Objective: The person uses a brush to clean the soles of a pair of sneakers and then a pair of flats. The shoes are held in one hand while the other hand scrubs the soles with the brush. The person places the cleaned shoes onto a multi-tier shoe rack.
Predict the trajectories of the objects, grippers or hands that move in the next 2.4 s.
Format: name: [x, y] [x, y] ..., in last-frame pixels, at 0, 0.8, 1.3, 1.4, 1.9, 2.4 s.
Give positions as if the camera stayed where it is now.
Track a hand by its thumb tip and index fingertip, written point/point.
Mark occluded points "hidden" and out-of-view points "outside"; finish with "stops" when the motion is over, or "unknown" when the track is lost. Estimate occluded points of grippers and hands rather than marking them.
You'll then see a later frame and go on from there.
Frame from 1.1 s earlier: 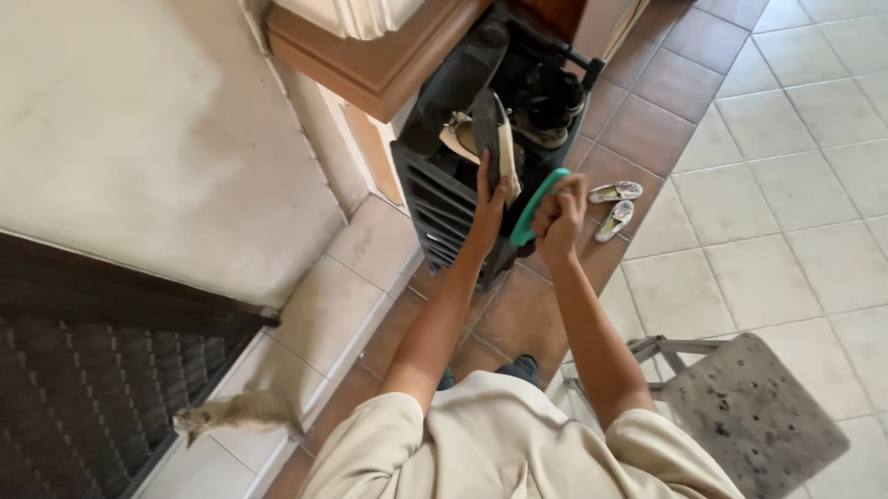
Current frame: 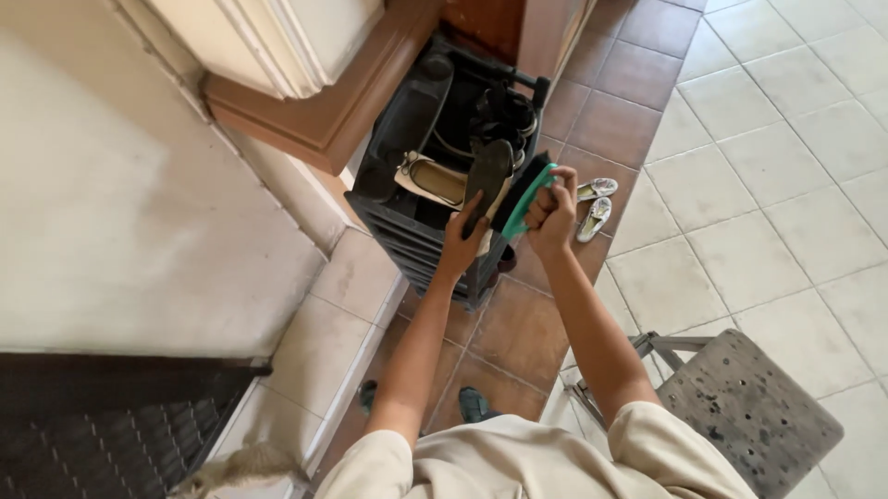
cream flat shoe with black sole: [486, 187] [450, 190] [432, 205] [440, 203] [474, 192] [492, 162]
green scrub brush: [524, 195] [490, 203] [480, 210] [486, 210] [525, 197] [517, 186]
left hand: [487, 215]/[486, 188] [453, 220]/[440, 194] [438, 230]/[424, 203] [445, 229]/[434, 204] [477, 219]/[465, 188] [489, 189]/[485, 161]
right hand: [554, 181]/[557, 173] [513, 178]/[512, 171] [501, 185]/[501, 179] [510, 184]/[510, 178] [553, 175]/[554, 176] [537, 164]/[536, 161]

